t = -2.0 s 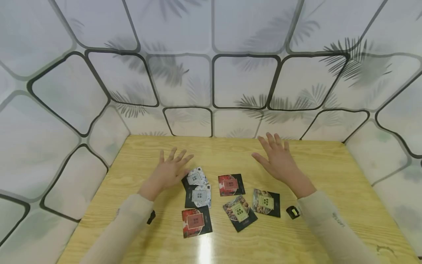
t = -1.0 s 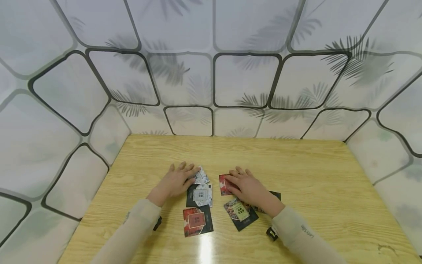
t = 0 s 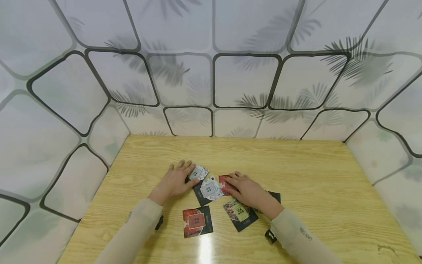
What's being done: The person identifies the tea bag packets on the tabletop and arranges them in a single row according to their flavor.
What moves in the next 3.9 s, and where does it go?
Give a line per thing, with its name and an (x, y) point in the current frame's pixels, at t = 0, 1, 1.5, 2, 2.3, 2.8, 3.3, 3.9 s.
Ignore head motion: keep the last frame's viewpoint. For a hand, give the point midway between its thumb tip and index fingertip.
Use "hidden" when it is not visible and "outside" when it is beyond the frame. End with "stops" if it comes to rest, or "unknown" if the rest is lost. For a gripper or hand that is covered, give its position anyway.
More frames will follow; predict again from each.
white and black tea packet: (196, 175) (195, 168) (192, 164) (190, 160) (189, 158) (188, 155) (187, 153) hidden
left hand: (197, 171) (196, 166) (194, 162) (192, 158) unknown

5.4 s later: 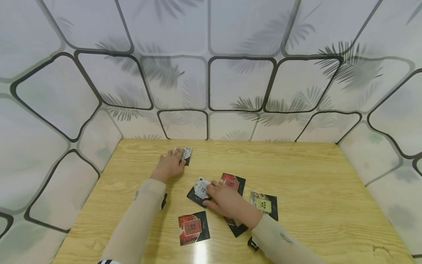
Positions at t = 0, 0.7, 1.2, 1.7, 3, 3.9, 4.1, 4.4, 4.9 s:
white and black tea packet: (202, 193) (200, 190) (204, 182) (206, 175) (208, 166) (209, 163) stops
right hand: (204, 199) (200, 194) (204, 184) (206, 177) (208, 168) (209, 165) (209, 165) (209, 163) (209, 161)

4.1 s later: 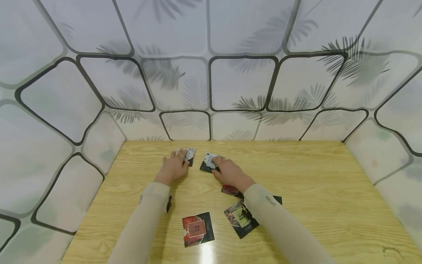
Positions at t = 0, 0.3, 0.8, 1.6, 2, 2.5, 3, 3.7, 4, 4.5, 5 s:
red and black tea packet: (233, 187) (233, 187) (233, 187) (233, 187) (233, 187) (234, 186) (236, 185) (235, 183) (236, 183) (236, 181) (237, 175)
right hand: (212, 165) (212, 164) (212, 161) (212, 159) (220, 164) (232, 178) (236, 185) (234, 184) (235, 181) (232, 182) (232, 175)

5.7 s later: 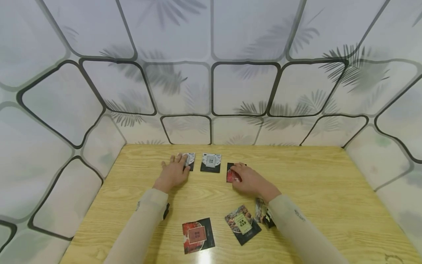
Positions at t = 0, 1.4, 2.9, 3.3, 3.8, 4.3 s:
red and black tea packet: (198, 235) (198, 235) (199, 236) (199, 236) (201, 228) (213, 209)
right hand: (232, 173) (231, 168) (204, 234) (204, 234) (207, 225) (218, 209)

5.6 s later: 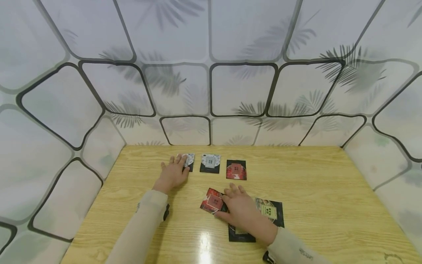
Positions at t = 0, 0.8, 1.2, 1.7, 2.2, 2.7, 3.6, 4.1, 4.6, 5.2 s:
right hand: (219, 205) (213, 202) (220, 190) (233, 176) (236, 175) (237, 171) (236, 167) (237, 167) (234, 167) (220, 180)

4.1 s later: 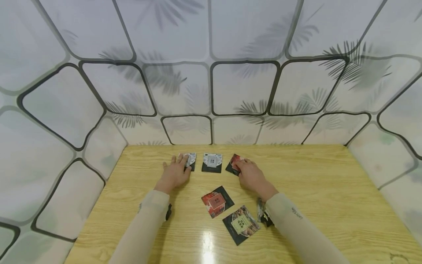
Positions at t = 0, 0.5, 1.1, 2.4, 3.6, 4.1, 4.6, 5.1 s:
red and black tea packet: (218, 202) (218, 202) (218, 202) (235, 196) (264, 187) (263, 177) (262, 170) (262, 167)
right hand: (238, 167) (236, 167) (222, 180) (229, 197) (258, 182) (259, 174) (258, 166) (258, 164)

